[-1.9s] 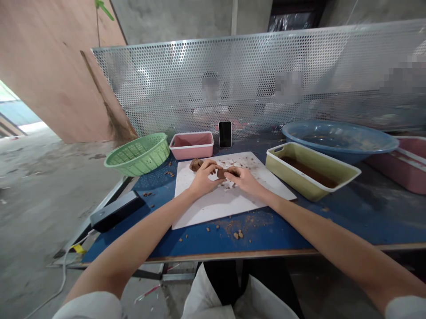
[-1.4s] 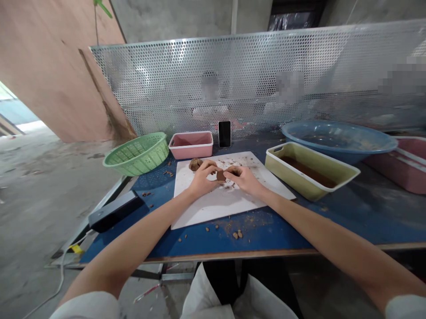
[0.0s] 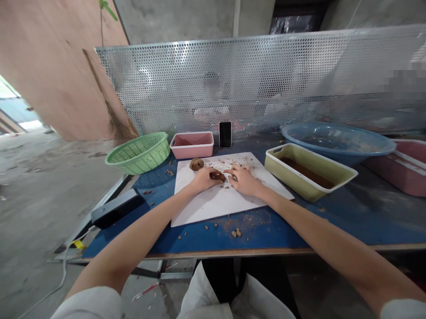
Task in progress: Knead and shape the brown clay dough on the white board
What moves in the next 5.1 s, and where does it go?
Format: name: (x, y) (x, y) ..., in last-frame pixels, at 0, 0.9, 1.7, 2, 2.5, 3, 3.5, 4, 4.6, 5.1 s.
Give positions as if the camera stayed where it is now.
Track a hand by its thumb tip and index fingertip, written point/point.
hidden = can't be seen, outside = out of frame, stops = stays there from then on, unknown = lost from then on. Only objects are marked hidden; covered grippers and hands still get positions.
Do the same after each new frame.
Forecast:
right hand: (229, 178)/(224, 177) (227, 183)/(221, 183) (226, 175)/(227, 184) (223, 179)/(228, 188) (223, 180)/(223, 184) (222, 181)/(222, 188) (227, 177)/(232, 185) (225, 178)/(228, 185) (223, 179)/(225, 187) (222, 179)/(224, 188)

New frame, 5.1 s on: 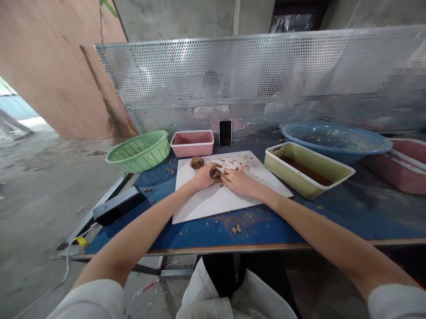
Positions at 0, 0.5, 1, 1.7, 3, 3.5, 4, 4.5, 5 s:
left hand: (222, 181)/(222, 169) (224, 182)/(223, 170) (222, 184)/(222, 175) (222, 183)/(220, 178) (223, 182)/(222, 170) stops
right hand: (222, 177)/(224, 186) (223, 178)/(223, 184) (226, 176)/(223, 178) (222, 179)/(222, 179) (225, 175)/(223, 177) (224, 178)/(230, 187) (224, 178)/(221, 183) (226, 176)/(226, 182) (226, 176)/(226, 181)

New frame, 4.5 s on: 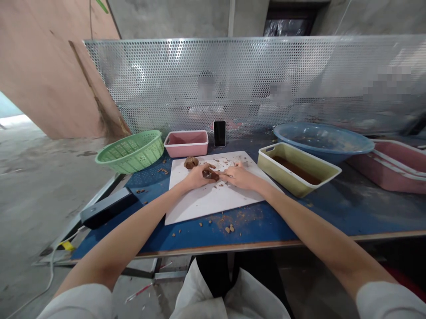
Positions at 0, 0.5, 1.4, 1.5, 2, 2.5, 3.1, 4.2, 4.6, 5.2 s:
left hand: (216, 181)/(215, 170) (216, 181)/(215, 169) (215, 182)/(214, 167) (215, 181)/(214, 166) (215, 181)/(214, 166) (214, 180)/(214, 167) (203, 177)/(209, 172) (205, 178)/(206, 183) stops
right hand: (219, 176)/(220, 182) (219, 177)/(219, 181) (215, 177)/(217, 185) (214, 177)/(217, 185) (218, 176)/(227, 185) (217, 177)/(225, 186) (217, 177)/(215, 173) (217, 177)/(221, 180) (216, 181)/(217, 186) (219, 178)/(218, 182)

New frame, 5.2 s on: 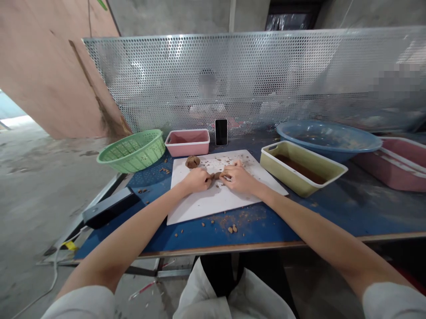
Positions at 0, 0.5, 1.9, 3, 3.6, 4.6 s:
left hand: (209, 179)/(206, 184) (215, 179)/(219, 165) (221, 181)/(219, 161) (221, 179)/(220, 172) (222, 179)/(221, 173) (219, 179)/(217, 169)

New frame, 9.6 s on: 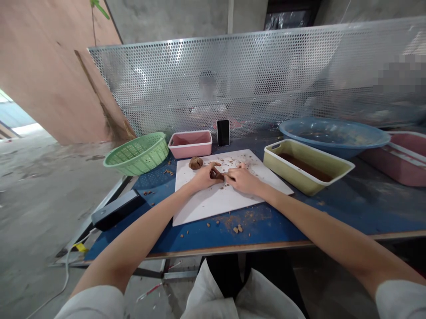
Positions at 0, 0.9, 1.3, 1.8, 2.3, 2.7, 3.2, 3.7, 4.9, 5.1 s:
left hand: (224, 182)/(221, 167) (222, 183)/(221, 167) (219, 182)/(220, 170) (220, 182)/(220, 170) (222, 184)/(223, 177) stops
right hand: (225, 176)/(224, 182) (222, 178)/(226, 186) (224, 177)/(227, 183) (222, 175)/(222, 180) (226, 173)/(231, 184) (224, 180)/(234, 189) (225, 180)/(234, 189) (222, 181)/(219, 186) (220, 178)/(224, 187) (221, 179)/(224, 186)

